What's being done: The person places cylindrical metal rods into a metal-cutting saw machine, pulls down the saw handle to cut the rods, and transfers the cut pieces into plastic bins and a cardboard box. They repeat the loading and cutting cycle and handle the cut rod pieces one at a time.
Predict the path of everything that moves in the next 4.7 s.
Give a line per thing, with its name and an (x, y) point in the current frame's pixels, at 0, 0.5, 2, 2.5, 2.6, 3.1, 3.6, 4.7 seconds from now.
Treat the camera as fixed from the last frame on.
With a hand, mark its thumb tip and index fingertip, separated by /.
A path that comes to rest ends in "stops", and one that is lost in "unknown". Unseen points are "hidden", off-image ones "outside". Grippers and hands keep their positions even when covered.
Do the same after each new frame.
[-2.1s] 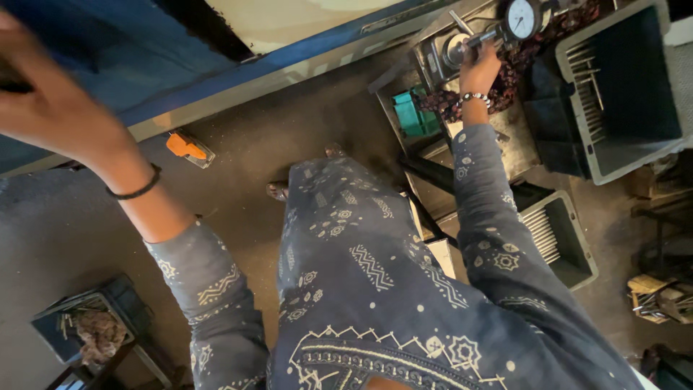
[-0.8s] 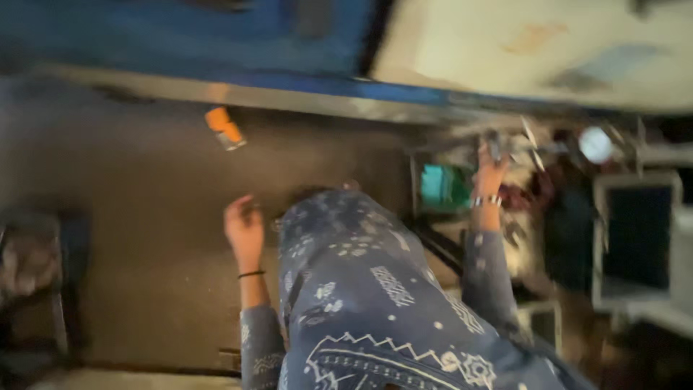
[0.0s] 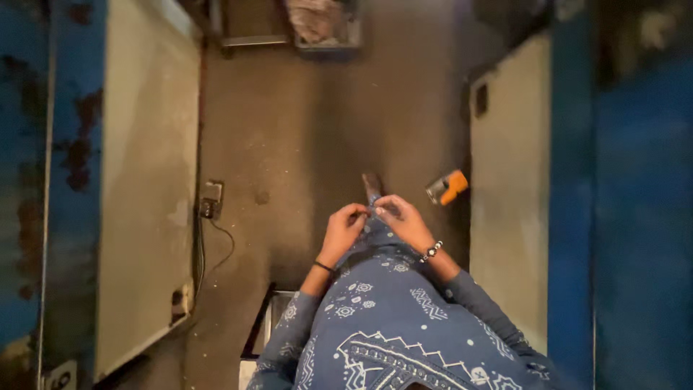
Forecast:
blue sliding machine door with steel handle: (22, 206) (22, 206) hidden hidden hidden outside outside outside
left hand: (364, 216)/(368, 211) (292, 88)/(297, 85) unknown
right hand: (376, 210)/(375, 203) (315, 57)/(313, 55) outside outside outside outside outside outside

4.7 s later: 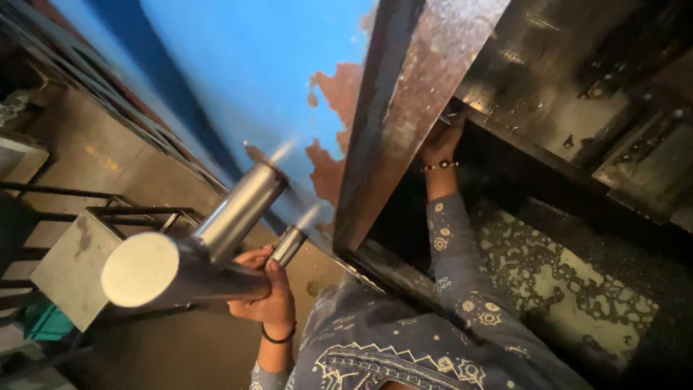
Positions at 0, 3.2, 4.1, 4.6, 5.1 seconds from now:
blue sliding machine door with steel handle: (217, 119) (344, 224) (404, 320) stops
left hand: (272, 255)/(266, 254) (366, 273)/(350, 269) outside outside outside
right hand: (474, 101)/(439, 76) outside outside outside outside

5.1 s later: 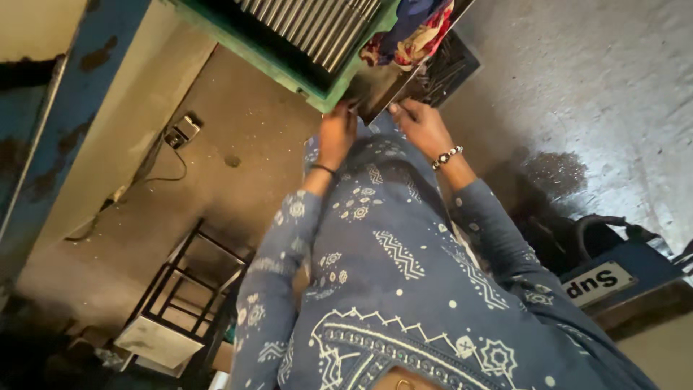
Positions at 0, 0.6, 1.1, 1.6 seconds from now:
machined metal rod: (394, 108) (361, 144) (365, 151) (378, 126)
small metal gauge block: (351, 108) (354, 148) (359, 137) (375, 129)
left hand: (360, 102)/(360, 85) (371, 119)/(372, 114) (378, 134)/(368, 133) (370, 101)/(374, 117)
right hand: (390, 105)/(395, 117) (362, 143)/(364, 138) (370, 143)/(366, 143) (385, 136)/(377, 128)

